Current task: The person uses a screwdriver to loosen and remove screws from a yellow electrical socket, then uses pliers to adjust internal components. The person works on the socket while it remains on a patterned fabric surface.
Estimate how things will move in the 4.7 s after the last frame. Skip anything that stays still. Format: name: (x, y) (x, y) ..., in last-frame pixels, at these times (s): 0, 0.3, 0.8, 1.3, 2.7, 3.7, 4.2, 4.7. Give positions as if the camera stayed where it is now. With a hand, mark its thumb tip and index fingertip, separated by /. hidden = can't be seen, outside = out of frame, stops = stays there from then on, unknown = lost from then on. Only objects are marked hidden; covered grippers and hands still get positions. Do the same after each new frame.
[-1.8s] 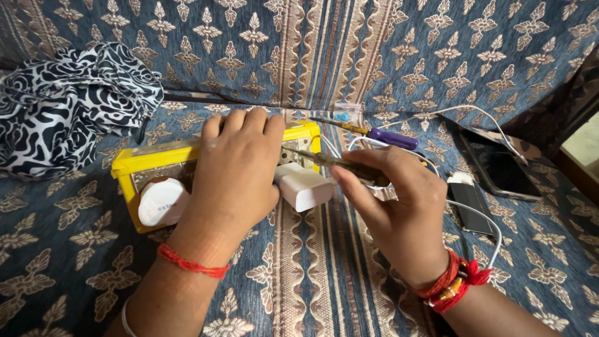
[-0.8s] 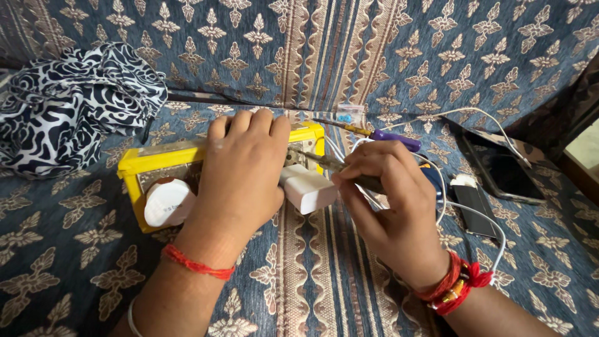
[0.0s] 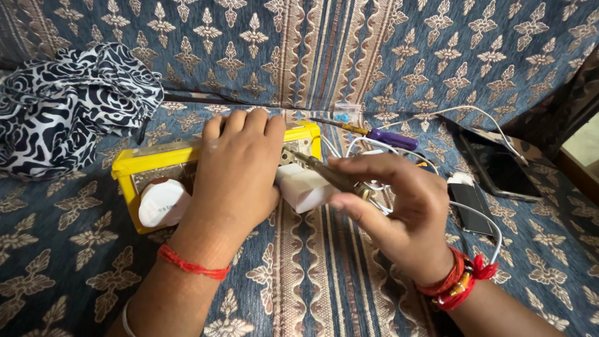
translucent brownish tester screwdriver: (328, 172) (318, 185) (321, 177) (342, 149) (326, 172) (323, 194) (387, 182) (334, 214)
right hand: (332, 201)/(346, 162) (318, 226)/(343, 187) (327, 207)/(336, 175) (367, 159)/(374, 132) (339, 193)/(337, 165) (320, 237)/(331, 194) (373, 178)/(371, 155) (329, 218)/(300, 184)

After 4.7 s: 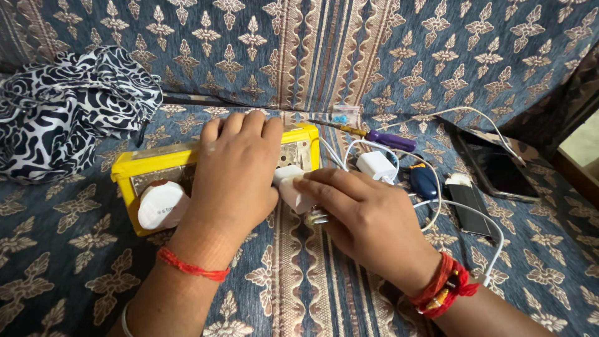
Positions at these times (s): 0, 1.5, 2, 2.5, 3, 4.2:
yellow socket extension box: (216, 175) (209, 164) (208, 164) (209, 164) (206, 163) (220, 164)
translucent brownish tester screwdriver: (332, 213) (370, 176) (352, 192) (348, 194) (356, 176) (358, 193)
white rounded charger adapter: (296, 189) (359, 146) (338, 165) (322, 148) (328, 149) (328, 149)
left hand: (264, 180)/(275, 135) (268, 173)/(258, 125) (268, 172)/(258, 127) (270, 172)/(258, 127) (261, 174)/(256, 112) (268, 179)/(272, 121)
right hand: (327, 217)/(298, 184) (366, 171)/(358, 145) (348, 194)/(343, 163) (360, 196)/(340, 144) (353, 184)/(337, 159) (339, 189)/(337, 178)

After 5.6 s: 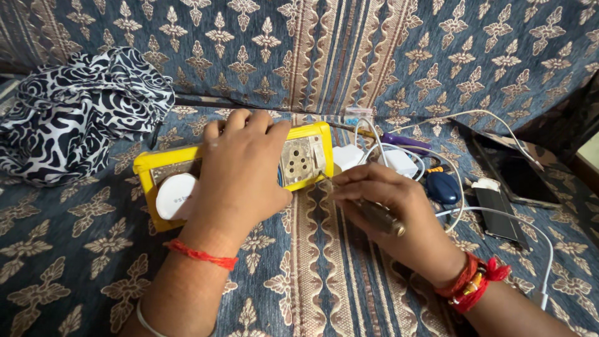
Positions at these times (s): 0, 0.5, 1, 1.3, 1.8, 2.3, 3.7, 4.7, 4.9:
translucent brownish tester screwdriver: (363, 204) (362, 200) (364, 197) (360, 200) (355, 203) (357, 209) (344, 220) (344, 217) (340, 217)
right hand: (346, 207)/(336, 192) (340, 206)/(339, 186) (346, 193)/(352, 190) (341, 202)/(347, 193) (340, 213)/(340, 189) (341, 214)/(331, 193) (339, 236)/(314, 211) (324, 231)/(327, 212) (333, 239)/(325, 212)

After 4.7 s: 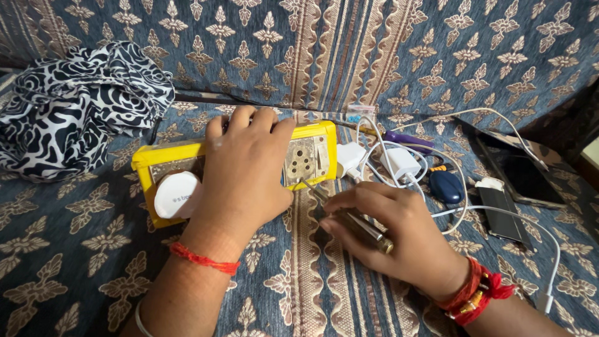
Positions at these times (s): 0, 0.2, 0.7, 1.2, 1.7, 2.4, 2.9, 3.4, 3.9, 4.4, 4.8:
translucent brownish tester screwdriver: (347, 216) (343, 216) (347, 206) (349, 207) (347, 204) (344, 205) (349, 201) (349, 206) (376, 234) (371, 223) (375, 190)
left hand: (278, 179)/(291, 128) (279, 180)/(290, 129) (280, 182)/(290, 129) (278, 180)/(291, 129) (279, 181)/(289, 129) (279, 182)/(287, 130) (279, 181)/(289, 127) (280, 182)/(289, 129) (280, 180)/(289, 130) (307, 177)/(297, 126) (304, 172)/(267, 131)
right hand: (327, 230)/(330, 211) (337, 239)/(328, 211) (342, 215)/(356, 197) (338, 214)/(353, 208) (336, 217)/(349, 206) (336, 218)/(346, 206) (336, 212)/(353, 197) (334, 224)/(353, 206) (375, 212)/(380, 223) (371, 194)/(376, 209) (391, 148)/(381, 179)

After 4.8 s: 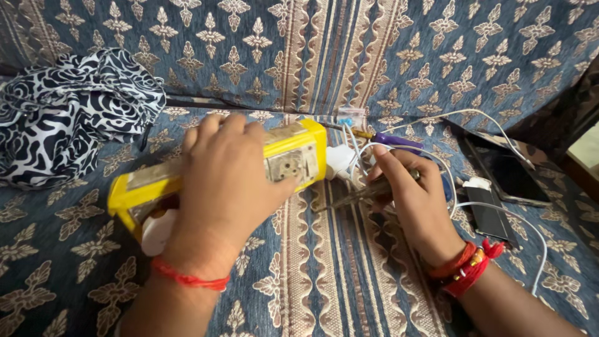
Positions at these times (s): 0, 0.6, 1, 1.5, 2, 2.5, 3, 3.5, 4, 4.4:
yellow socket extension box: (220, 179) (218, 192) (222, 199) (223, 199) (222, 205) (223, 207) (222, 206) (221, 203) stops
translucent brownish tester screwdriver: (368, 193) (406, 158) (397, 197) (390, 195) (385, 203) (370, 220) (365, 224) (357, 228) (382, 214) (378, 226)
left hand: (297, 176)/(259, 135) (276, 202)/(250, 167) (286, 205)/(264, 164) (303, 205)/(268, 161) (295, 212)/(279, 162) (286, 209)/(273, 165) (287, 209)/(274, 164) (289, 207)/(273, 165) (307, 185)/(272, 160) (296, 178)/(264, 162)
right hand: (384, 151)/(374, 182) (471, 130)/(445, 153) (433, 186)/(394, 184) (432, 179)/(391, 192) (409, 184)/(384, 204) (372, 224)/(363, 221) (360, 240)/(357, 231) (339, 254)/(346, 238) (402, 218)/(379, 217) (389, 238)/(372, 229)

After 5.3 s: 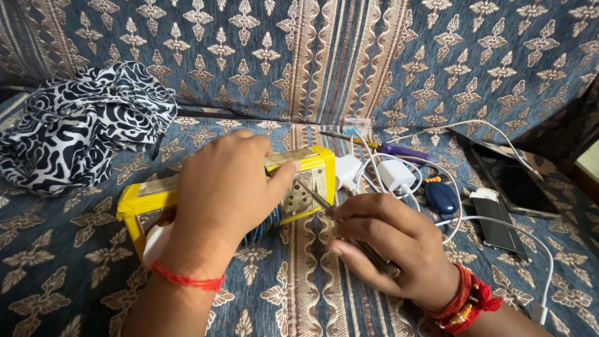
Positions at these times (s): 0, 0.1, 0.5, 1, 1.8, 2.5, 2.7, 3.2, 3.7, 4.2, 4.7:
yellow socket extension box: (228, 198) (228, 199) (229, 198) (228, 199) (228, 198) (228, 198) (229, 198) (227, 198) (226, 198) (226, 198) (256, 201)
translucent brownish tester screwdriver: (346, 225) (346, 225) (346, 222) (348, 221) (353, 220) (353, 216) (354, 215) (343, 225) (345, 224) (346, 225) (350, 219)
left hand: (291, 165)/(262, 164) (292, 164)/(263, 163) (294, 164)/(264, 164) (293, 163)/(263, 162) (295, 167)/(265, 162) (295, 164)/(265, 162) (294, 165)/(264, 163) (294, 165)/(264, 164) (295, 166)/(264, 161) (294, 165)/(263, 163) (279, 185)/(253, 154)
right hand: (333, 247)/(342, 228) (331, 247)/(339, 229) (333, 243)/(340, 223) (333, 237)/(370, 223) (335, 238)/(369, 218) (341, 223)/(358, 212) (341, 221)/(370, 204) (325, 238)/(343, 230) (322, 245)/(350, 234) (329, 240)/(344, 228) (342, 229)/(343, 218)

